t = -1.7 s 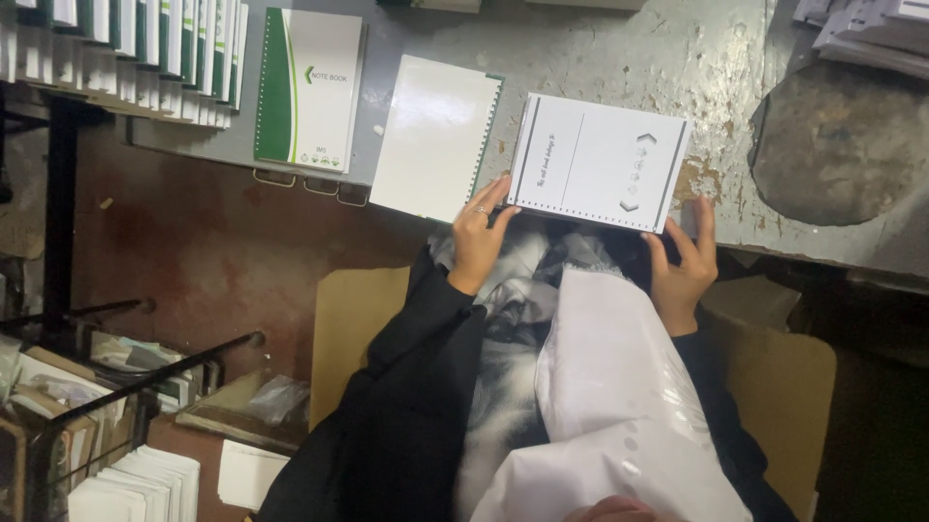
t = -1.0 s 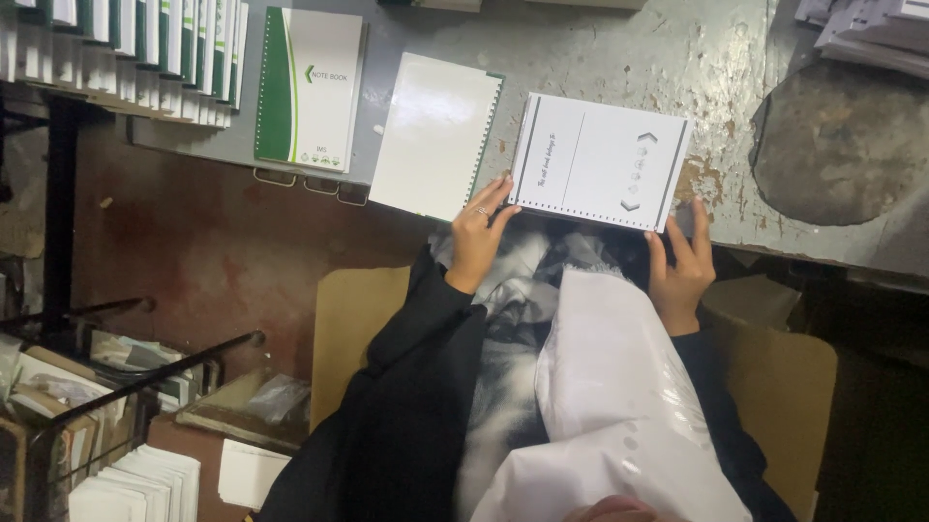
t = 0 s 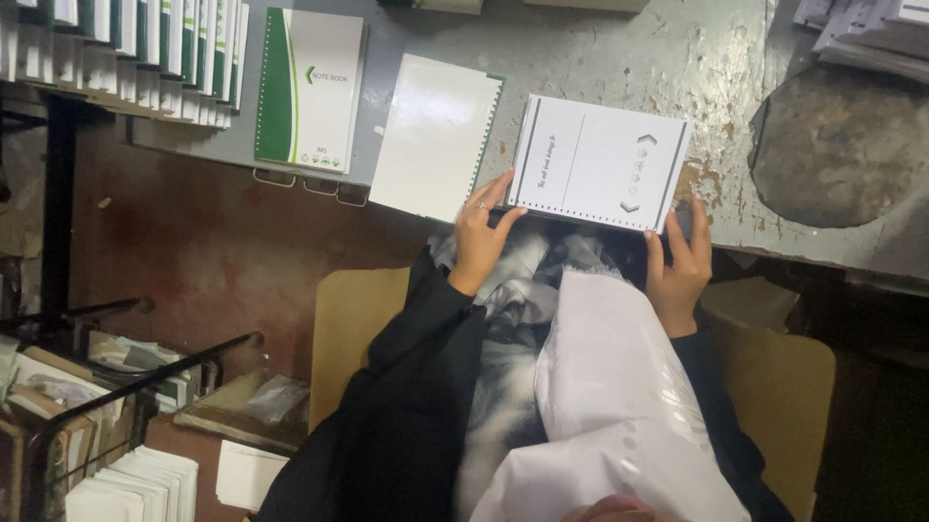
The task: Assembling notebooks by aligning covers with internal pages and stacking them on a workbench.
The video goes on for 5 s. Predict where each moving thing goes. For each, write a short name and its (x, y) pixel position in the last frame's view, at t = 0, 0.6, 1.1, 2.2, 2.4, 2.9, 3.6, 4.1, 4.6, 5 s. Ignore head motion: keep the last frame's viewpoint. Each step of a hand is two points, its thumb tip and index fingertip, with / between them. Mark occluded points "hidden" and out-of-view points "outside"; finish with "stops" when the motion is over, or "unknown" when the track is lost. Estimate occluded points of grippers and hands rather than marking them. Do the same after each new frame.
green and white notebook front cover: (434, 139) (434, 139) (434, 139) (421, 140) (394, 112) (525, 221) (601, 149) (601, 152) (600, 160) (597, 163)
block of punched inner pages: (598, 162) (602, 172) (601, 170) (587, 189) (587, 189) (587, 189) hidden hidden hidden hidden
left hand: (526, 208)/(510, 171) (512, 159)/(501, 124) (508, 157)/(495, 122) (426, 205)/(438, 175) (377, 203)/(372, 176) (417, 221)/(452, 201) (525, 163)/(505, 144) (523, 168)/(507, 151) (526, 176)/(511, 159) (525, 175)/(511, 160)
right hand: (650, 229)/(668, 210) (687, 197)/(715, 158) (680, 196)/(699, 159) (686, 224)/(678, 184) (581, 244)/(582, 210) (582, 276)/(594, 244) (656, 190)/(693, 168) (645, 195)/(683, 173) (645, 200)/(682, 180) (648, 200)/(682, 181)

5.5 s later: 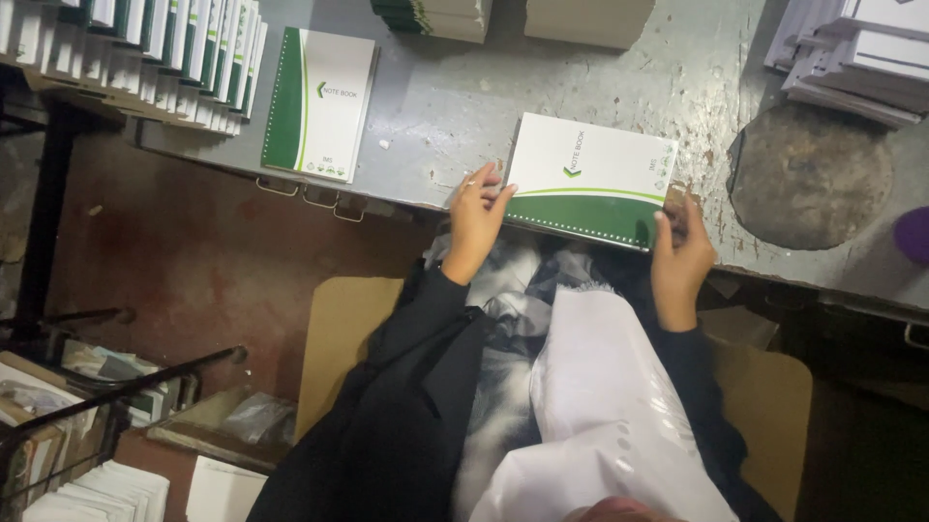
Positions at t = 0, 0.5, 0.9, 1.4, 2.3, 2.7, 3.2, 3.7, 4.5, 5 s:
green and white notebook front cover: (589, 180) (588, 182) (588, 182) (580, 203) (574, 223) (600, 202) (594, 197) (569, 182) (437, 231) (362, 166)
block of punched inner pages: hidden hidden hidden hidden hidden (604, 176) (591, 190) hidden hidden hidden
left hand: (518, 190)/(495, 169) (521, 207)/(507, 177) (519, 210)/(507, 180) (484, 220)/(483, 224) (511, 236)/(503, 227) (517, 217)/(506, 191) (515, 194)/(509, 173) (488, 202)/(479, 177) (371, 214)/(378, 191) (323, 196)/(329, 192)
right hand: (657, 217)/(683, 198) (646, 235)/(668, 205) (641, 238)/(666, 208) (665, 256)/(664, 259) (634, 265)/(646, 258) (652, 242)/(666, 220) (650, 220)/(656, 207) (620, 239)/(643, 199) (460, 222)/(452, 203) (383, 146)/(378, 133)

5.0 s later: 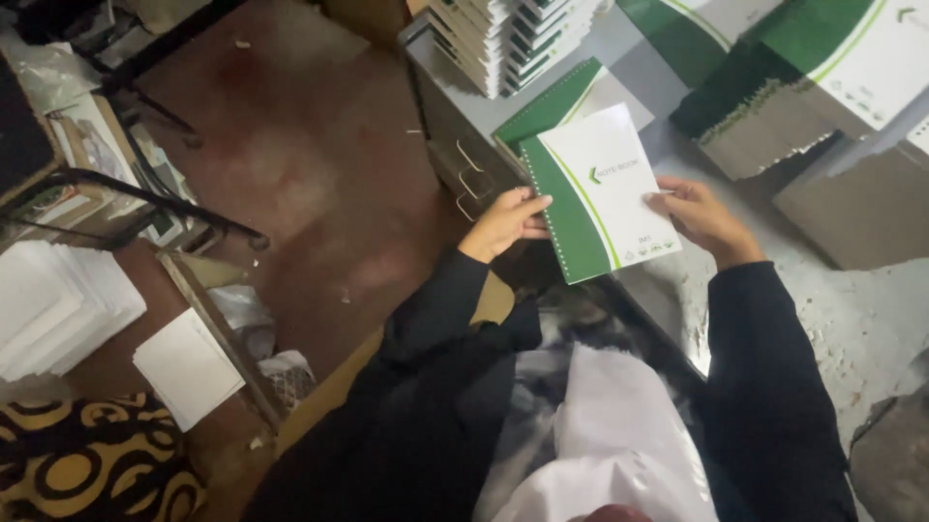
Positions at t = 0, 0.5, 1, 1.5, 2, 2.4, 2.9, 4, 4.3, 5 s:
green and white notebook front cover: (599, 193) (451, 178) (457, 171) (469, 183) (520, 183) (490, 183) (488, 173) (587, 145) (590, 131) (588, 121)
assembled green and white notebook: (569, 99) (574, 123) (574, 120) (581, 127) (598, 110) (590, 122) (589, 118) (637, 102) stops
left hand: (550, 192)/(547, 190) (408, 208)/(403, 205) (414, 203)/(408, 201) (422, 210)/(418, 209) (474, 198)/(466, 197) (444, 205)/(439, 206) (448, 197)/(445, 195) (544, 161)/(532, 161) (552, 143)/(538, 147) (558, 133)/(544, 154)
right hand: (642, 195)/(633, 180) (552, 100)/(547, 85) (530, 89)/(532, 89) (540, 92)/(537, 96) (616, 141)/(612, 128) (538, 98)/(538, 96) (537, 95)/(542, 95) (652, 172)/(664, 165) (652, 151)/(666, 146) (648, 147)/(656, 138)

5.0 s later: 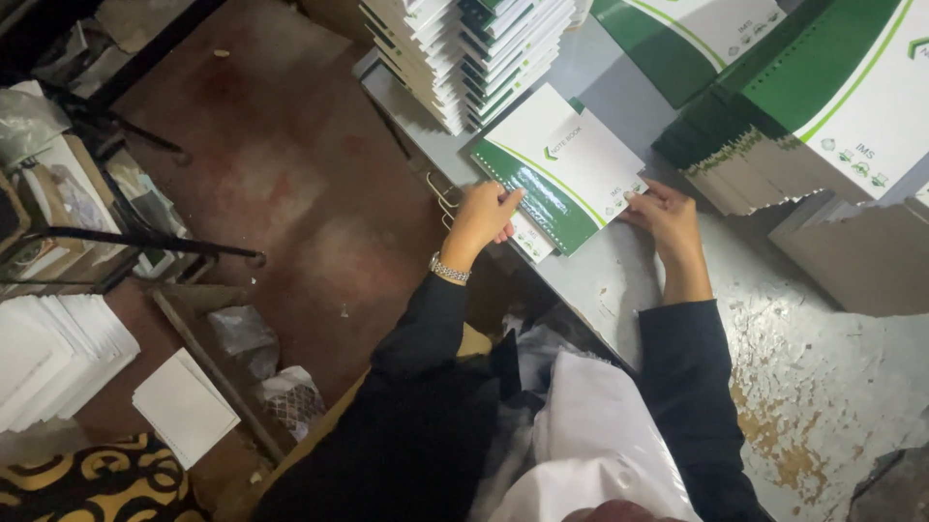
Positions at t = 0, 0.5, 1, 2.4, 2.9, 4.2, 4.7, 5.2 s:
green and white notebook front cover: (559, 168) (560, 168) (561, 170) (573, 190) stops
green and white notebook front cover: hidden hidden hidden (714, 398) (672, 351) (687, 348) stops
plain white punched back cover: hidden hidden hidden outside outside (775, 431) stops
left hand: (522, 191)/(511, 209) (524, 191)/(510, 205) (526, 196)/(513, 219) (623, 375)/(625, 352) (635, 385)/(625, 376) (671, 427)/(693, 403) (678, 419)/(691, 400) (692, 383)/(725, 462)
right hand: (626, 196)/(636, 180) (624, 195)/(634, 182) (662, 190)/(672, 181) outside outside outside outside outside

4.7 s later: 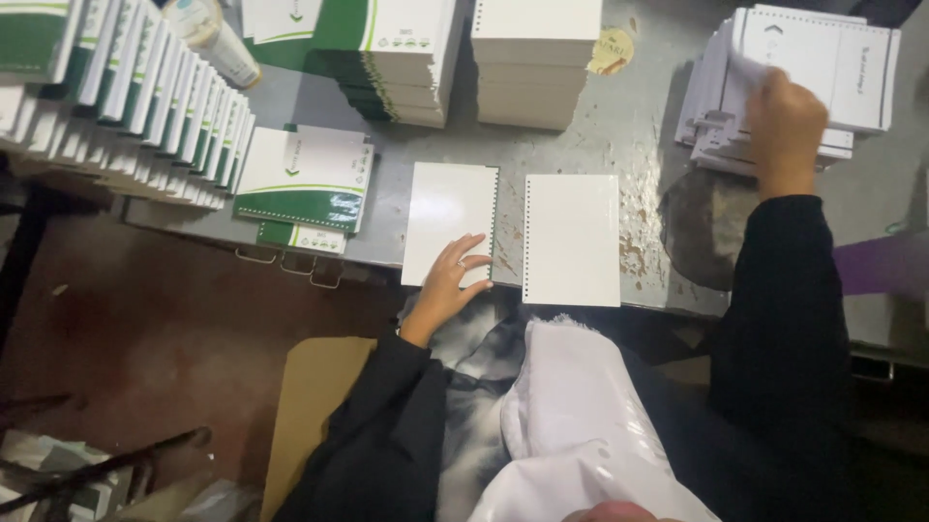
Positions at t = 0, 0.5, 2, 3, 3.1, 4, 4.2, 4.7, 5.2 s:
plain white punched back cover: (570, 239) (570, 239) (588, 262) (580, 297) stops
block of punched inner pages: (813, 70) (723, 158) (354, 280) (527, 307) (534, 311) (590, 242) (578, 250) (580, 258) (586, 257)
left hand: (493, 282)/(493, 263) (478, 250)/(540, 286) (306, 308)/(292, 283) (474, 311)/(464, 297) (481, 315)/(468, 300) (517, 246)/(510, 231) (520, 248)/(507, 221) (534, 255)/(512, 218) (513, 254)/(514, 234)
right hand: (768, 84)/(765, 91) (823, 160)/(835, 157) (654, 289)/(672, 271) (573, 323)/(578, 302) (579, 326)/(584, 304) (636, 270)/(647, 256) (621, 273)/(637, 248) (626, 283)/(628, 267) (625, 278)/(633, 270)

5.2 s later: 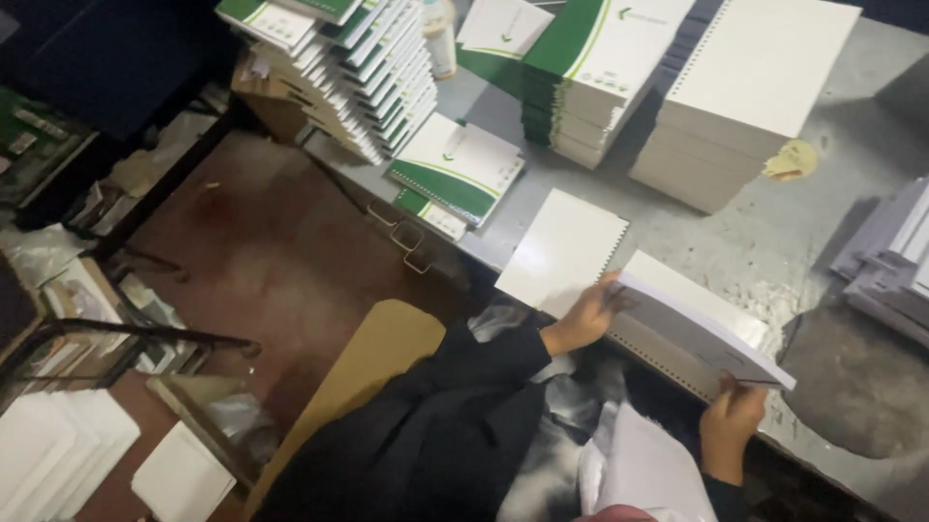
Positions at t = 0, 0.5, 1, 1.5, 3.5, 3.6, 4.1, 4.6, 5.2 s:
block of punched inner pages: (700, 334) (690, 337) (686, 339) (671, 344) (680, 350) stops
bundle of white punched covers: hidden hidden hidden hidden outside outside (602, 283) (633, 377) (682, 372)
left hand: (628, 299)/(637, 280) (629, 304)/(644, 290) (626, 304)/(641, 286) (625, 299)/(605, 287) outside outside (512, 309)/(539, 277) (540, 273)/(563, 279) (500, 77)/(492, 86)
right hand: (729, 375)/(741, 371) (730, 387)/(755, 369) (734, 380)/(755, 366) (721, 389)/(720, 388) (698, 391)/(690, 369) (695, 392)/(689, 370) (718, 389)/(631, 303) (663, 395)/(643, 358) (717, 398)/(709, 370)

